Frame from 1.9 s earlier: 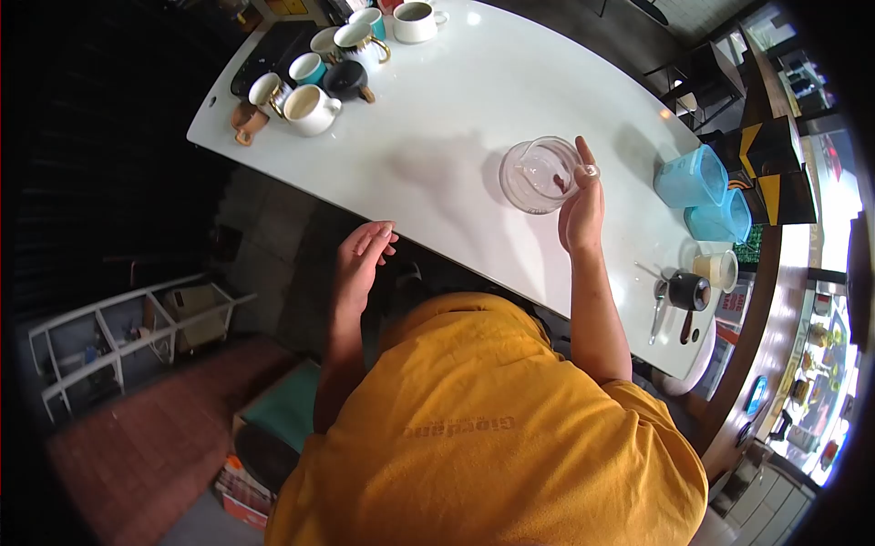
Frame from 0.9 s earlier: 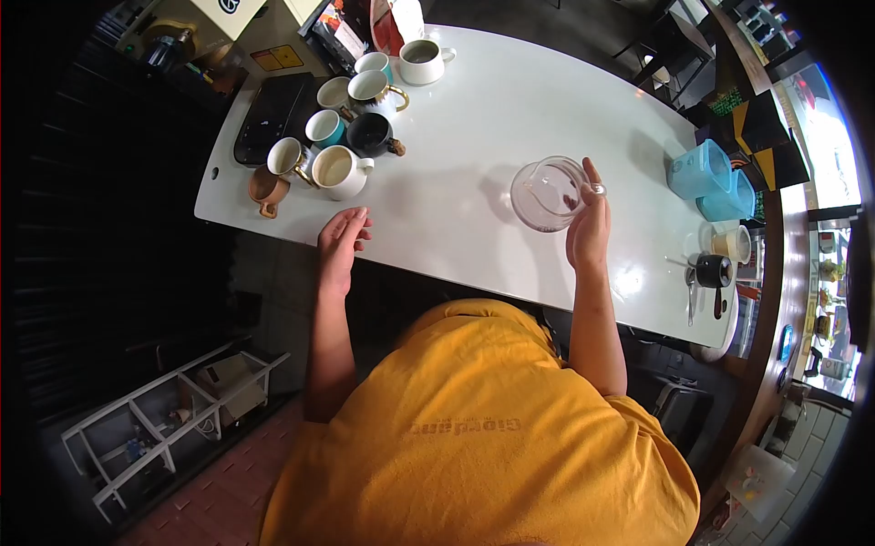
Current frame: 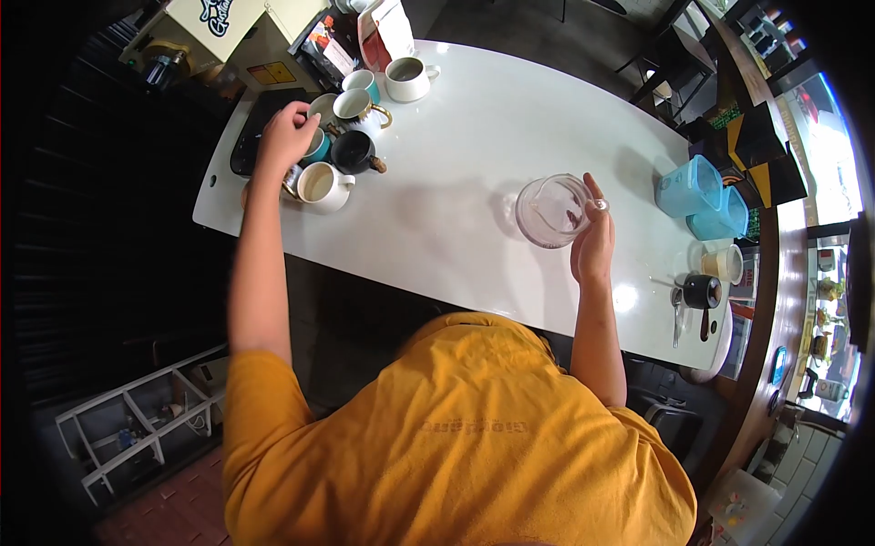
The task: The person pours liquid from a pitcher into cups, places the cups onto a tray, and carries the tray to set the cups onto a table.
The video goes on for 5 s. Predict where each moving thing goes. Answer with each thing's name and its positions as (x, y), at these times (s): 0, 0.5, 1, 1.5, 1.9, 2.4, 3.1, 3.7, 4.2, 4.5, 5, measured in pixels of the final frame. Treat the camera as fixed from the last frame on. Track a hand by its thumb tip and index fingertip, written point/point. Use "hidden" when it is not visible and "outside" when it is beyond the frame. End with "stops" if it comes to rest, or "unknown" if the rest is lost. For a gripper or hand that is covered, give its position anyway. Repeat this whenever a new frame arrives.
clear glass pitcher: (554, 210) (597, 228) (600, 229) (602, 224) (603, 227) (605, 241) (597, 239) (595, 239) (599, 232) (597, 212) (564, 184)
white cup with wooden handle: (324, 108) (324, 108) (326, 103) (313, 90) (364, 74) (494, 197) (500, 215) (493, 214) (494, 215) (498, 219) (490, 226)
left hand: (318, 114)/(311, 106) (332, 123)/(325, 90) (326, 113)/(327, 96) (318, 100)/(306, 72) (370, 94)/(360, 48) (496, 221)/(503, 173) (498, 239)/(509, 191) (494, 245)/(486, 250) (485, 238)/(490, 251) (480, 237)/(485, 250) (465, 238)/(460, 261)
right hand: (594, 204)/(587, 178) (638, 227)/(631, 202) (642, 230)/(635, 204) (644, 224)/(637, 200) (642, 229)/(637, 205) (634, 242)/(635, 223) (626, 237)/(625, 221) (626, 238)/(616, 220) (632, 228)/(625, 211) (629, 199)/(623, 180) (582, 165)/(579, 134)

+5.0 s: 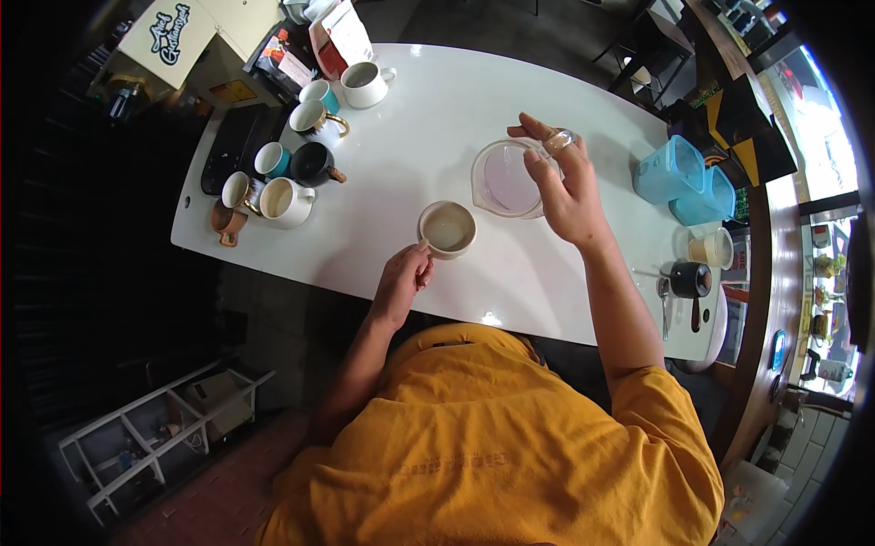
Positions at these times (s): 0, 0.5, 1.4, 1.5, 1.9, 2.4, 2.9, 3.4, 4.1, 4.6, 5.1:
clear glass pitcher: (514, 177) (485, 167) (475, 156) (474, 156) (472, 151) (477, 147) (486, 148) (488, 155) (484, 163) stops
white cup with wooden handle: (447, 229) (446, 223) (448, 210) (448, 210) (447, 206) (451, 204) (459, 208) stops
left hand: (420, 244)/(416, 269) (418, 242)/(424, 267) (424, 235)/(439, 252) (425, 236)/(440, 252) (425, 234)/(440, 248) (430, 232)/(444, 246) (432, 225)/(441, 255) (434, 232)/(449, 250) stops
right hand: (532, 155)/(528, 121) (497, 148)/(486, 99) (483, 147)/(462, 91) (481, 149)/(462, 95) (479, 143)/(461, 93) (487, 138)/(464, 88) (494, 137)/(484, 97) (492, 150)/(491, 115) (489, 153)/(469, 105) (488, 149)/(461, 93) (486, 147)/(458, 92)

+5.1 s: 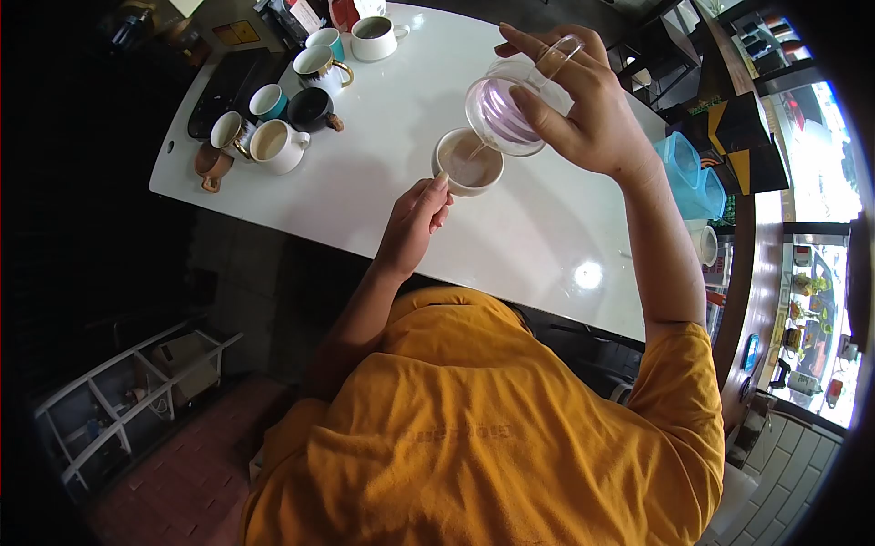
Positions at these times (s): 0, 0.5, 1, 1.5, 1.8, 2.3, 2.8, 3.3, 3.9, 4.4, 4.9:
clear glass pitcher: (513, 106) (511, 106) (514, 104) (516, 108) (518, 111) (522, 112) (524, 110) (526, 108) (531, 107) (535, 110) (538, 114)
white cup with wooden handle: (469, 161) (463, 161) (463, 161) (465, 165) (468, 167) (474, 170) (473, 167) (476, 166) (479, 167) (484, 171) (487, 177)
left hand: (438, 181)/(452, 201) (436, 181)/(449, 204) (435, 182)/(449, 204) (437, 184)/(453, 207) (440, 184)/(449, 210) (446, 186)/(455, 210) (446, 184)/(459, 208) (448, 181)/(462, 207) (451, 181)/(461, 206) (455, 182)/(465, 209) (457, 186)/(466, 213)
right hand: (523, 94)/(502, 40) (521, 92)/(502, 40) (522, 93)/(505, 40) (525, 97)/(507, 39) (527, 97)/(508, 37) (533, 101)/(516, 44) (537, 97)/(516, 44) (538, 96)/(519, 45) (540, 95)/(522, 34) (544, 96)/(528, 35) (553, 109)/(546, 35)

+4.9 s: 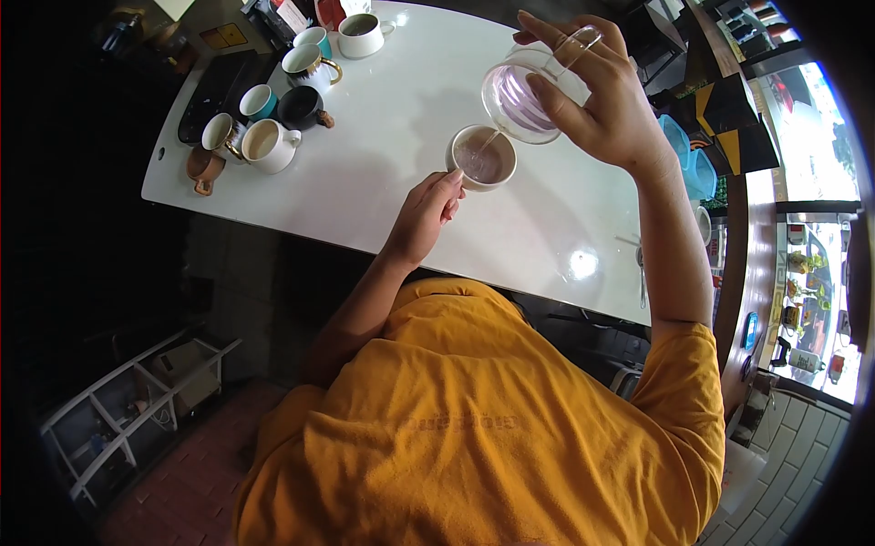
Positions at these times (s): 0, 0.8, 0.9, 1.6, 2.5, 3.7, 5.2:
clear glass pitcher: (529, 96) (540, 104) (543, 105) (549, 123) (577, 184) (462, 159) (397, 105)
white cup with wooden handle: (483, 157) (491, 161) (493, 161) (495, 164) (457, 123) (449, 125) (449, 125)
brown clay cup: (204, 165) (204, 165) (204, 165) (204, 165) (204, 165) (204, 165) (254, 215)
left hand: (451, 173)/(462, 200) (460, 175)/(467, 201) (462, 175)/(468, 201) (465, 178)/(465, 205) (433, 134)/(435, 155) (270, 216)/(270, 219) (227, 252)/(241, 269)
right hand: (543, 90)/(534, 20) (550, 89)/(533, 32) (553, 91)/(535, 35) (563, 111)/(572, 75) (596, 177)/(610, 153) (492, 135)/(488, 105) (427, 65)/(420, 40)

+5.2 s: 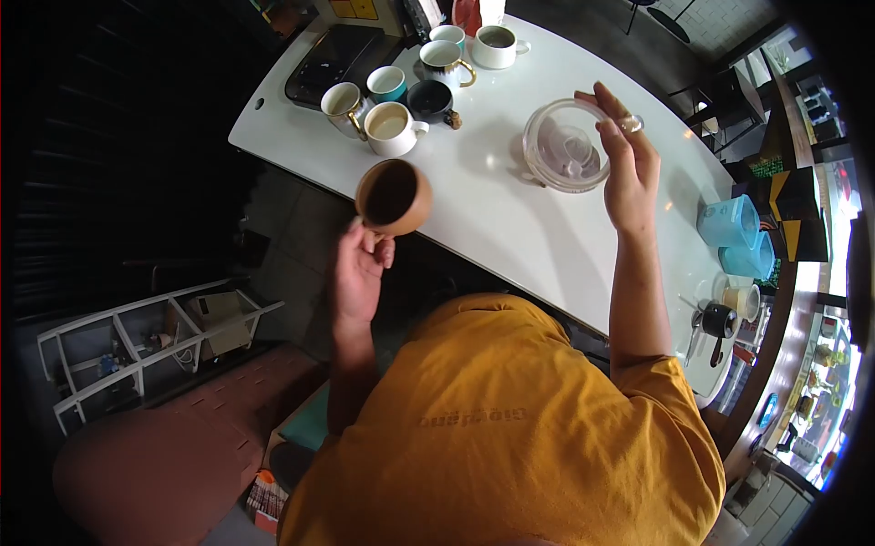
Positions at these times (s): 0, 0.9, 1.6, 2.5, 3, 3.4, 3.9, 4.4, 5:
clear glass pitcher: (569, 145) (651, 124) (625, 125) (625, 133) (627, 135) (631, 135) (634, 136) (639, 141) (640, 145)
brown clay cup: (394, 197) (591, 176) (564, 177) (569, 182) (572, 185) (577, 185) (582, 184) (587, 190) (591, 196)
left hand: (353, 224)/(363, 245) (551, 191)/(547, 222) (527, 190)/(527, 217) (533, 194)/(530, 223) (536, 198)/(537, 222) (541, 199)/(543, 222) (550, 199)/(550, 229) (559, 204)/(559, 231) (564, 209)/(562, 239)
right hand: (608, 123)/(597, 92) (669, 110)/(655, 73) (636, 117)/(627, 86) (635, 129)/(629, 95) (637, 131)/(631, 101) (638, 132)/(634, 103) (643, 134)/(635, 104) (648, 140)/(644, 110) (650, 141)/(644, 111)

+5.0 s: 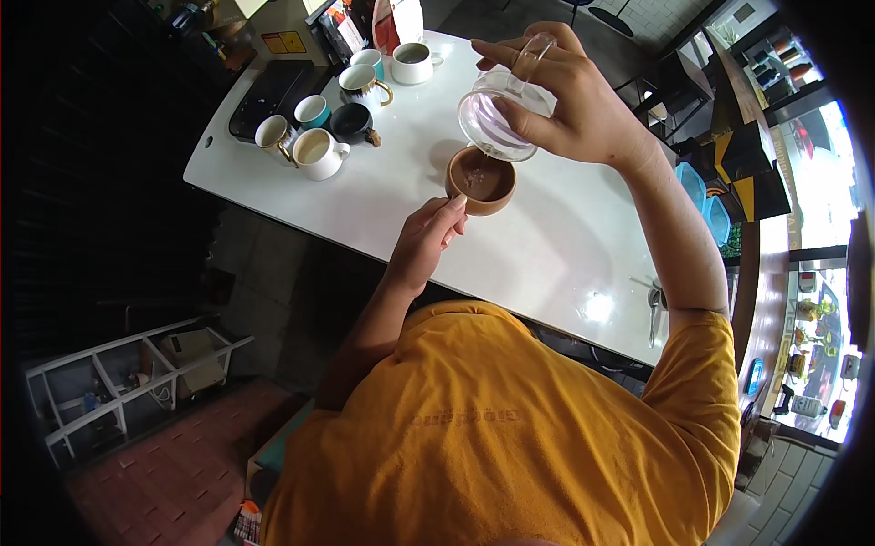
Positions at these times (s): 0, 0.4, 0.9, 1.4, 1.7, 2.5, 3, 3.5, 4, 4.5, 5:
clear glass pitcher: (503, 115) (507, 117) (508, 118) (508, 117) (512, 115) (519, 115) (527, 118) (537, 129) (556, 144) (579, 159) (597, 171)
brown clay cup: (480, 179) (482, 181) (484, 181) (485, 180) (485, 178) (493, 175) (500, 177) (508, 183) (523, 191) (536, 200) (551, 209)
left hand: (457, 197)/(461, 227) (457, 199)/(461, 228) (458, 198)/(463, 228) (461, 196)/(464, 225) (462, 195)/(465, 223) (471, 192)/(471, 220) (476, 193)/(477, 219) (485, 199)/(485, 225) (499, 205)/(496, 231) (512, 213)/(509, 237) (528, 220)/(523, 243)
right hand: (510, 106)/(505, 82) (509, 110)/(501, 82) (509, 110)/(507, 88) (511, 109)/(504, 85) (516, 105)/(504, 78) (522, 109)/(504, 73) (531, 117)/(515, 79) (542, 126)/(523, 73) (561, 143)/(545, 81) (580, 155)/(569, 91) (598, 168)/(591, 101)

